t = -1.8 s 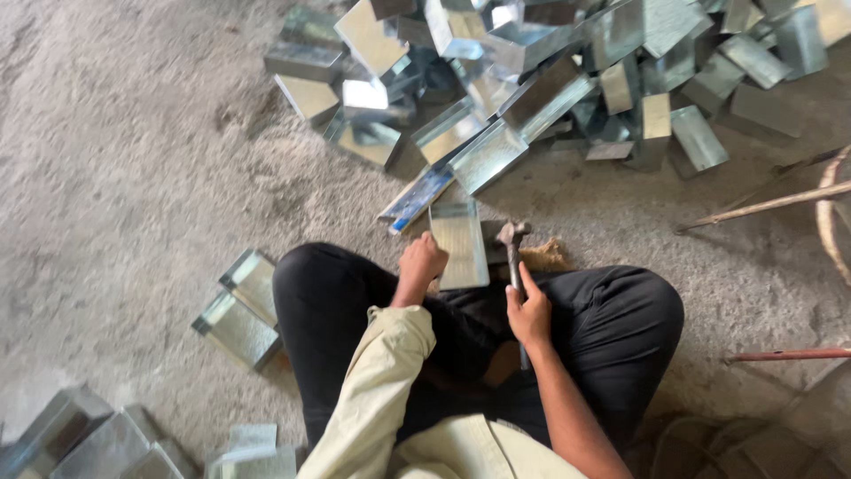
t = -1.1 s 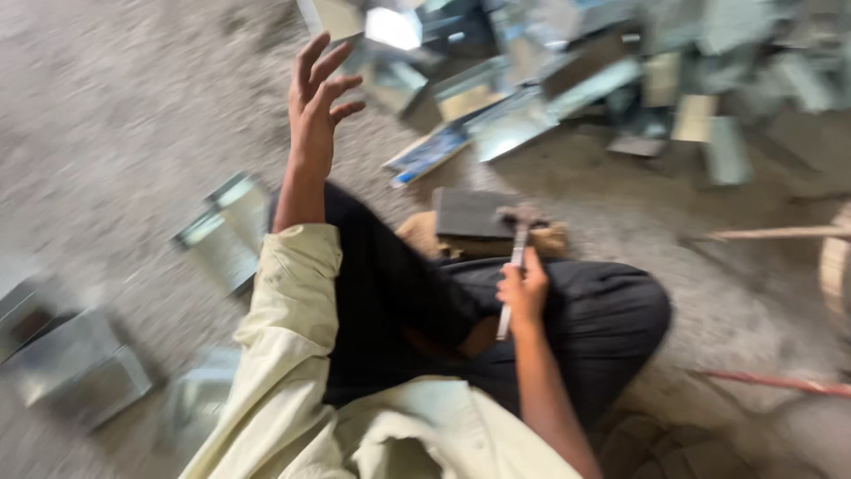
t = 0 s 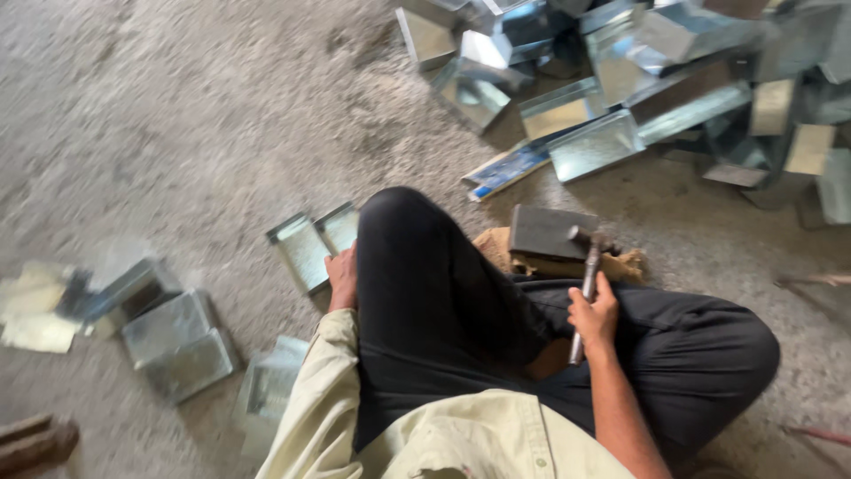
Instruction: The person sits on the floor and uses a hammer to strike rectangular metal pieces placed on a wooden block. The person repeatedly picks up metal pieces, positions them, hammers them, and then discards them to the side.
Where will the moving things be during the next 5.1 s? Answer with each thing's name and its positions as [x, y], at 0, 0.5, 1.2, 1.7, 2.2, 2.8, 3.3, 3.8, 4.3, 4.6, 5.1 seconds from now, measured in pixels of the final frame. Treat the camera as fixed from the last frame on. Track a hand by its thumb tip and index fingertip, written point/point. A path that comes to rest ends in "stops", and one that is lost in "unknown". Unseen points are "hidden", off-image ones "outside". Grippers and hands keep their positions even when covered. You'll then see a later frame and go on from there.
ball-peen hammer: [588, 286] [584, 307] [596, 299] [620, 281] [634, 293] [661, 274] [674, 278] [667, 249] [613, 258] [662, 291] [650, 296]
rectangular sheet-metal tray: [340, 230] [345, 156] [590, 242] [553, 246] [563, 217] [563, 224] [608, 230] [609, 232] [612, 233] [573, 222] [575, 232]
left hand: [360, 249]/[359, 249] [337, 189]/[337, 174] [552, 258]/[550, 242] [536, 234]/[564, 219] [572, 226]/[586, 209] [578, 227]/[578, 222] [573, 240]/[580, 209] [574, 241]/[580, 216] [576, 241]/[580, 217] [580, 225]/[587, 215] [569, 232]/[575, 220]
right hand: [570, 292]/[591, 269] [588, 302]/[578, 289] [586, 296]/[585, 292] [599, 299]/[618, 278] [620, 307]/[649, 283] [645, 284]/[664, 263] [664, 315]/[687, 285] [649, 285]/[667, 256] [611, 281]/[622, 256] [656, 308]/[672, 281] [643, 298]/[654, 279]

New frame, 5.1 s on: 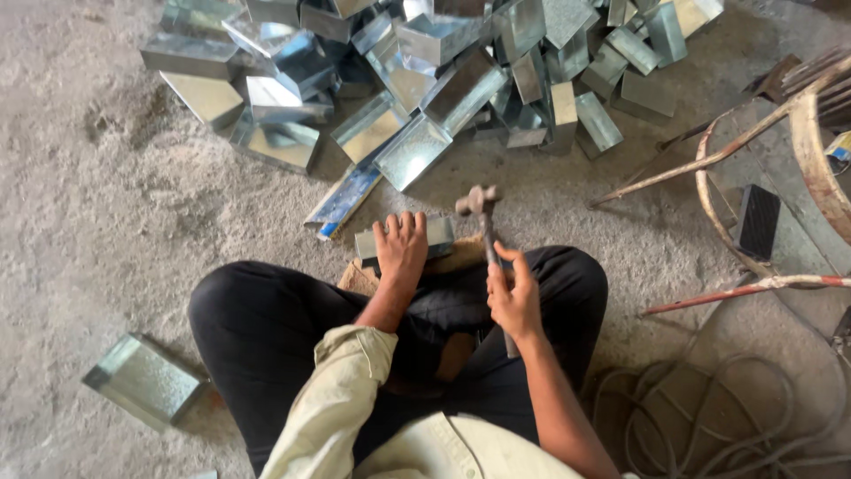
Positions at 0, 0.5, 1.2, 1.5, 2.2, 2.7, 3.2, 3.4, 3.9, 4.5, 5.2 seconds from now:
ball-peen hammer: [495, 259] [497, 261] [505, 272] [548, 268] [539, 269] [526, 271] [512, 260] [463, 263] [513, 237] [506, 237] [446, 234]
rectangular sheet-metal tray: [404, 241] [400, 221] [396, 233] [398, 242] [396, 239] [389, 233] [404, 254] [403, 254] [399, 241] [435, 219] [444, 215]
left hand: [414, 229]/[415, 217] [425, 241]/[409, 220] [428, 228]/[407, 234] [422, 214]/[403, 238] [418, 209]/[402, 236] [412, 233]/[411, 205] [396, 234]/[411, 212] [399, 235]/[410, 214] [418, 226]/[417, 218] [413, 233]/[407, 205] [420, 231]/[411, 204]
right hand: [489, 263]/[491, 243] [499, 281]/[501, 256] [505, 293]/[509, 268] [532, 292]/[536, 300] [537, 303]/[552, 276] [531, 303]/[539, 276] [508, 293]/[519, 271] [463, 269]/[467, 248] [506, 261]/[517, 229] [504, 274]/[518, 232] [456, 257]/[456, 221]

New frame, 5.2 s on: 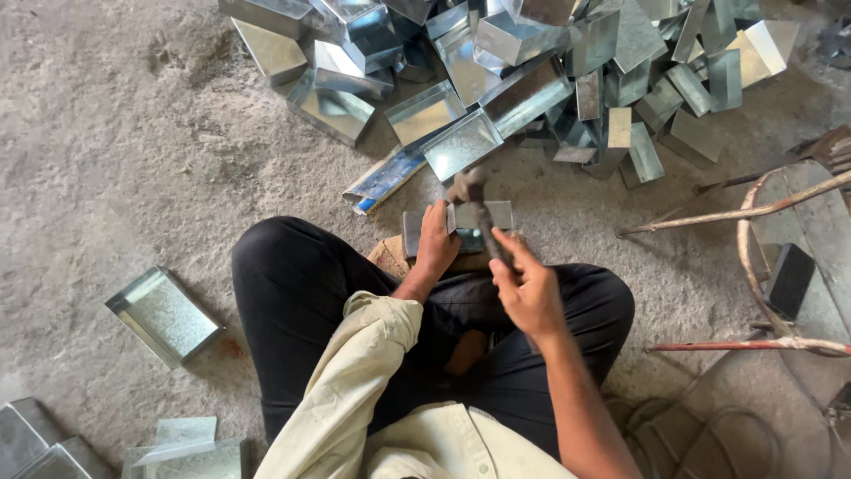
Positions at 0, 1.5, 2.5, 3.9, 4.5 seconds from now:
ball-peen hammer: [491, 239] [517, 278] [527, 284] [496, 293] [489, 286]
rectangular sheet-metal tray: [480, 222] [426, 218] [422, 239] hidden [411, 45]
left hand: [453, 233]/[450, 205] [460, 247]/[448, 232] [468, 219]/[440, 237] [309, 163]/[275, 136] [205, 308]/[163, 312]
right hand: [497, 264]/[503, 229] [511, 293]/[523, 268] [520, 308]/[534, 279] [483, 300]/[495, 274] [474, 293]/[489, 270]

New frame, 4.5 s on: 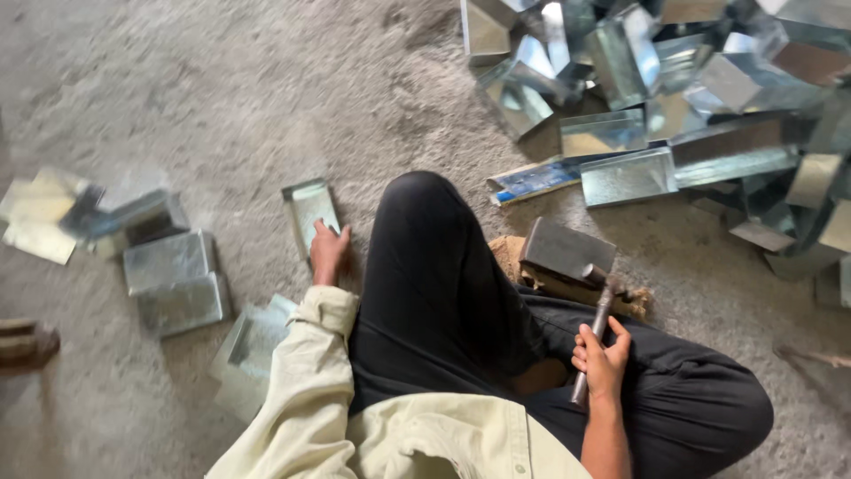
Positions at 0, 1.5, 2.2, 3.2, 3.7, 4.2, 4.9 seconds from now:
ball-peen hammer: [598, 330] [633, 314] [685, 311] [715, 291] [649, 292] [722, 348] [638, 327]
rectangular sheet-metal tray: [314, 218] [574, 271] [579, 244] [624, 259] [631, 256] [569, 245] [569, 229]
left hand: [346, 224]/[317, 213] [565, 251]/[594, 245] [593, 244]/[599, 235] [585, 257]/[598, 227] [592, 255]/[604, 229] [589, 250]/[599, 227] [579, 264]/[583, 257]
right hand: [580, 328]/[606, 315] [610, 320]/[644, 308] [653, 325]/[680, 311] [674, 319]/[713, 297] [636, 304]/[659, 273] [704, 359]/[745, 338] [625, 337]/[649, 318]

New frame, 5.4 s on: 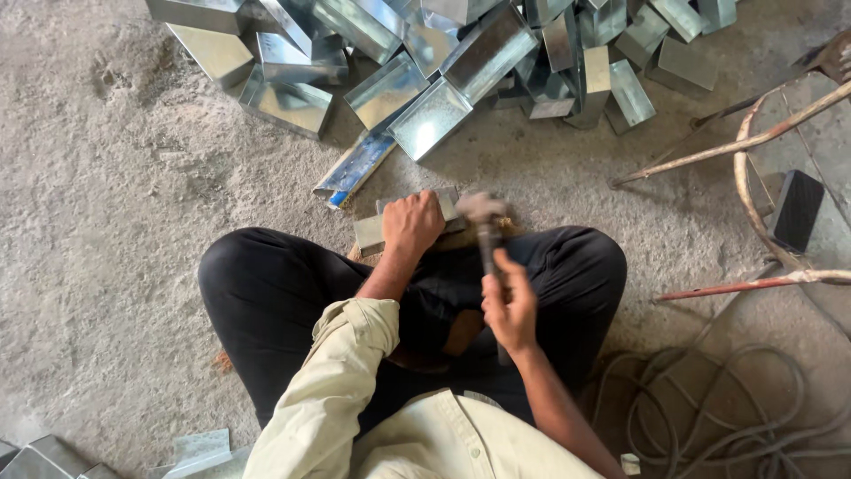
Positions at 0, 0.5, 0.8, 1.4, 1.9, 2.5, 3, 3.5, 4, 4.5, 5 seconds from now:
ball-peen hammer: [491, 266] [496, 297] [503, 270] [488, 261] [520, 273] [496, 245] [531, 233] [498, 220] [524, 225] [470, 217] [522, 236]
rectangular sheet-metal tray: [406, 224] [443, 196] [445, 192] [445, 192] [392, 205] [408, 224] [406, 208] [408, 211] [451, 199] [454, 200] [410, 221]
left hand: [433, 199]/[427, 210] [409, 189]/[416, 196] [406, 187]/[417, 198] [403, 184]/[420, 197] [426, 209]/[422, 172] [402, 204]/[420, 186] [426, 198]/[428, 184] [427, 200]/[427, 191] [430, 213]/[419, 183] [433, 217]/[423, 187] [428, 205]/[426, 189]
right hand: [497, 284]/[508, 258] [496, 319]/[504, 285] [490, 297]/[500, 264] [487, 281]/[489, 246] [516, 287]/[520, 257] [488, 264]/[494, 238] [518, 263]/[532, 236] [491, 240]/[497, 215] [520, 258]/[534, 226] [466, 248]/[469, 217] [520, 250]/[527, 218]

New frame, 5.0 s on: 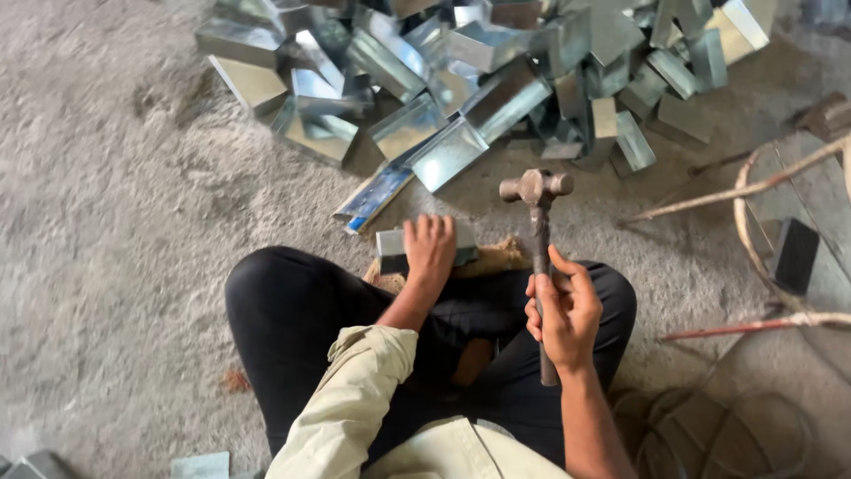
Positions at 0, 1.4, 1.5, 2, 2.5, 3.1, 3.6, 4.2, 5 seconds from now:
ball-peen hammer: [543, 262] [526, 312] [529, 328] [529, 307] [492, 283] [527, 297] [490, 262] [495, 272] [486, 244]
rectangular sheet-metal tray: [425, 243] [420, 239] [421, 245] [460, 220] [465, 219] [418, 219] [421, 229] hidden hidden
left hand: [445, 229]/[444, 214] [446, 216]/[433, 233] [446, 215]/[433, 235] [422, 214]/[430, 232] [425, 214]/[434, 232] [448, 219]/[436, 223] [395, 234]/[384, 231] [387, 60]/[377, 36] outside
right hand: [540, 275]/[547, 245] [520, 323]/[524, 304] [523, 335]/[528, 315] [521, 344]/[535, 319] [490, 313]/[492, 286] [523, 301]/[526, 281] [482, 265]/[492, 251] [482, 269]/[498, 257] [473, 242]/[489, 226]

